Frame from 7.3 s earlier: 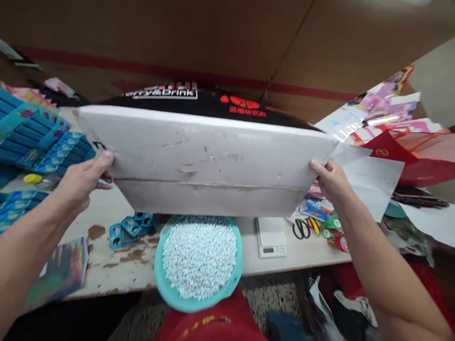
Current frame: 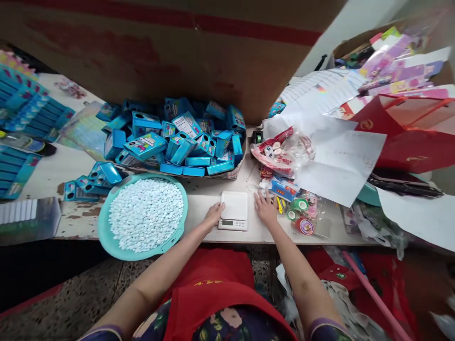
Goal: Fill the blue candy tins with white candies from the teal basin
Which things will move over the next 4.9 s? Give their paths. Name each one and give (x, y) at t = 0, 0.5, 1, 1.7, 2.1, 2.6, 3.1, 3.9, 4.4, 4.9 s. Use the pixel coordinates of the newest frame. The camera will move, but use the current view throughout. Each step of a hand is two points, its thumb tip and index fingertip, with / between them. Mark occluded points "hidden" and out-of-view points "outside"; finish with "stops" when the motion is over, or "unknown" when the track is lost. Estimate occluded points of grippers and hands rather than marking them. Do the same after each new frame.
teal basin of white candies: (144, 216) (144, 216) (147, 217) (141, 216) (153, 216) stops
blue candy tin: (109, 174) (109, 174) (109, 174) (119, 207) (127, 229) (186, 230) (272, 224) (246, 219) (189, 217) (165, 218)
left hand: (225, 203)/(223, 204) (152, 218)/(149, 212) (101, 210)/(92, 211) unknown
right hand: (256, 202)/(253, 194) (235, 212)/(236, 202) (175, 221)/(185, 222) (178, 214)/(187, 221) (190, 208)/(199, 213) (187, 245)/(199, 220) (279, 215)/(273, 212) (244, 216)/(251, 211) (171, 224)/(187, 214) (144, 226)/(159, 212)

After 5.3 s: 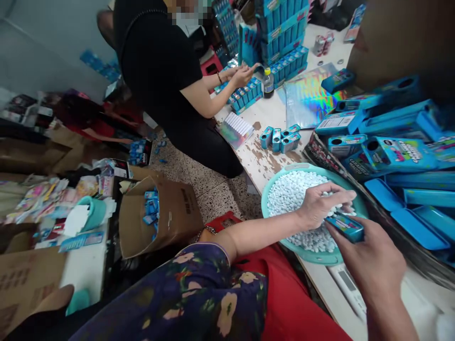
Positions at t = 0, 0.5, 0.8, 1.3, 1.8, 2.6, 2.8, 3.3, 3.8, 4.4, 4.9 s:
blue candy tin: (346, 226) (349, 225) (353, 226) (355, 233) (381, 267) (355, 244) (352, 241) (343, 232) (340, 231) (371, 260) (400, 293)
left hand: (362, 193)/(349, 199) (382, 187)/(365, 192) (394, 190)/(378, 197) (375, 194)/(377, 203) (340, 228)/(334, 217) (371, 200)/(353, 206) unknown
right hand: (334, 222)/(347, 219) (343, 224)/(357, 218) (350, 229)/(366, 223) (354, 239)/(374, 233) (375, 264)/(393, 262) (340, 240)/(352, 232) unknown

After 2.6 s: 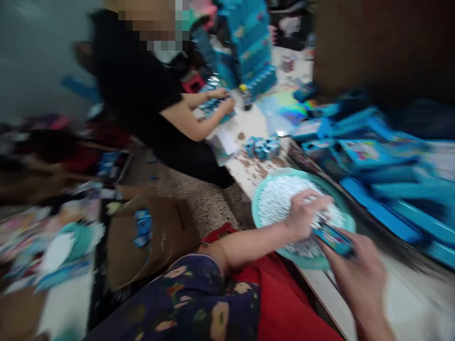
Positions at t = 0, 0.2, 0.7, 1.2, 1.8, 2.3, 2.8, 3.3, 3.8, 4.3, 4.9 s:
blue candy tin: (333, 240) (330, 237) (321, 229) (318, 229) (348, 253) (380, 281) (323, 240) (328, 242) (389, 280) (385, 276) (385, 276)

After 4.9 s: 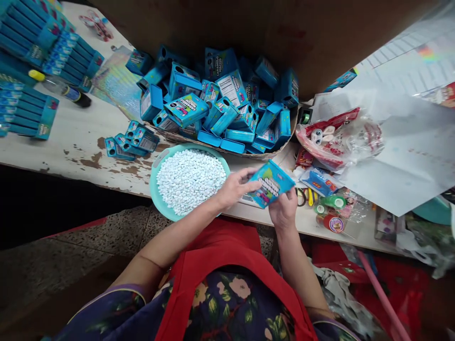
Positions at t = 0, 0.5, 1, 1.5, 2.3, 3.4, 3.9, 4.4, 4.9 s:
blue candy tin: (259, 180) (259, 180) (259, 180) (233, 196) (224, 189) (259, 181) stops
blue candy tin: (270, 183) (285, 205) (279, 202) stops
left hand: (261, 182)/(261, 171) (198, 181)/(202, 177) (184, 174)/(185, 172) (200, 173)/(210, 187) (203, 171)/(211, 175) unknown
right hand: (279, 191)/(278, 174) (280, 206)/(292, 204) (268, 199)/(283, 189) (229, 205)/(230, 193) (221, 195)/(222, 187) unknown

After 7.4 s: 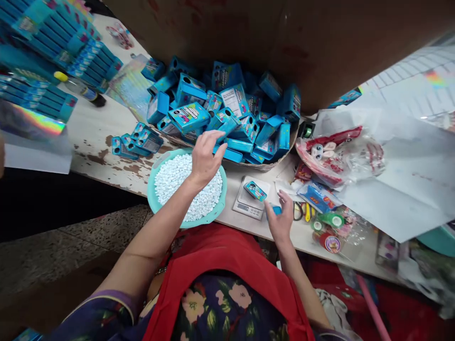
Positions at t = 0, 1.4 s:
left hand: (226, 145)/(226, 137) (234, 177)/(245, 181)
right hand: (268, 202)/(277, 195) (253, 203)/(257, 194)

